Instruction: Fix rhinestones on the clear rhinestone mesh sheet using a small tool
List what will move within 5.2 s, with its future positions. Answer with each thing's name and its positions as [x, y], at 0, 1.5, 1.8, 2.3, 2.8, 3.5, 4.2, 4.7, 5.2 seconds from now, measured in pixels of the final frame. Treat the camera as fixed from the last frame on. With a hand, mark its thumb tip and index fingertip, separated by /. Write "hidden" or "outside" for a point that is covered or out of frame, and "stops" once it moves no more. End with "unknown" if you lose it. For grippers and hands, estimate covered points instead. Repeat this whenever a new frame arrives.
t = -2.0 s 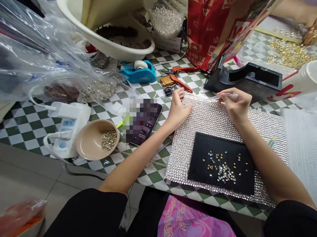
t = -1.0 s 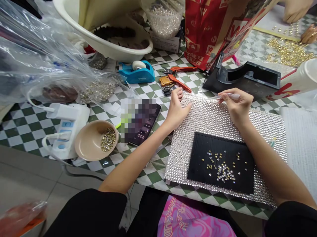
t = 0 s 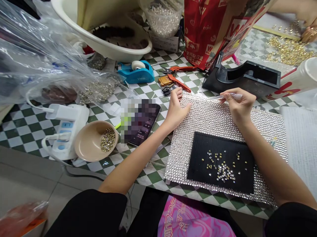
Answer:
white rhinestone picker pen: [229, 96] [231, 98] [233, 98] [232, 98] [235, 99] [235, 100] [237, 100] [236, 100] [240, 100]
right hand: [222, 92]/[221, 96] [225, 94]/[224, 97] [227, 93]/[226, 97] [226, 94]/[225, 97] [228, 95]/[227, 98] [228, 95]/[228, 98] [232, 96]/[230, 98] [231, 96]/[229, 98] [234, 96]/[232, 99]

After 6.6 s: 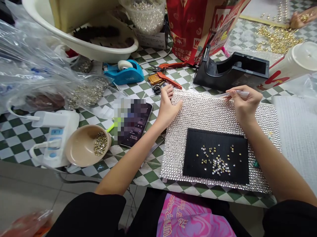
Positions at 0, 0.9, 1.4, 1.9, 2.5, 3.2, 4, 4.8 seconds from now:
white rhinestone picker pen: [234, 94] [237, 94] [236, 95] [239, 96] [238, 96] [240, 96] [243, 97] [245, 97]
right hand: [229, 91]/[227, 92] [231, 90]/[229, 93] [231, 91]/[228, 94] [234, 92]/[232, 93] [233, 92]/[232, 94] [235, 92]/[234, 95] [239, 92]/[237, 95] [239, 92]/[238, 95]

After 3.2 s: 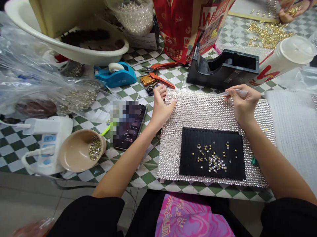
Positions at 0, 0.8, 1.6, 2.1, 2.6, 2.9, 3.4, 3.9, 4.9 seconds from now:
white rhinestone picker pen: [233, 93] [236, 94] [237, 93] [237, 94] [240, 94] [240, 94] [241, 94] stops
right hand: [227, 89]/[227, 92] [231, 89]/[230, 92] [232, 89]/[231, 92] [232, 89]/[231, 92] [235, 90]/[234, 92] [235, 90]/[234, 92] [236, 90]/[235, 92] [237, 91]/[235, 93] [239, 91]/[237, 93]

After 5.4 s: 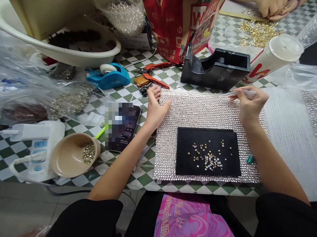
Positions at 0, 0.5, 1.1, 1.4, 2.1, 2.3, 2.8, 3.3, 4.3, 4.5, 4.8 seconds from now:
white rhinestone picker pen: [241, 93] [239, 94] [241, 93] [241, 93] [240, 92] [243, 89] [252, 84] [281, 79] [258, 99] [254, 98] [250, 97]
green-capped pen: [251, 159] [251, 159] [251, 159] [251, 159] [251, 159] [251, 159] [257, 148] [247, 125] [155, 121] [155, 127] [155, 127]
left hand: [170, 103]/[158, 87] [170, 103]/[158, 88] [170, 102]/[158, 88] [170, 102]/[158, 88] [171, 98]/[165, 82] [213, 123]/[219, 117] [254, 160]/[254, 154] [251, 149]/[247, 143] [156, 127]/[156, 122] [157, 102]/[158, 98] [152, 98]/[155, 96]
right hand: [236, 89]/[234, 91] [233, 90]/[232, 92] [236, 89]/[235, 92] [236, 89]/[235, 92] [242, 86]/[241, 89] [246, 83]/[244, 87] [258, 76]/[252, 81] [293, 72]/[281, 74] [247, 95]/[244, 93] [242, 95]/[241, 93] [238, 94]/[236, 94]

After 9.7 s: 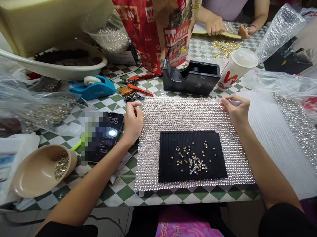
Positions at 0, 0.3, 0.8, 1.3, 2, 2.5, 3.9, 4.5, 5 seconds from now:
white rhinestone picker pen: [231, 101] [230, 101] [229, 102] [232, 102] [234, 102] [233, 102] [239, 102] stops
right hand: [220, 99]/[220, 100] [219, 99]/[220, 101] [219, 100]/[220, 101] [222, 99]/[222, 100] [224, 98]/[224, 100] [223, 99]/[223, 101] [227, 98]/[228, 101] [226, 99]/[227, 101] [225, 99]/[226, 101]

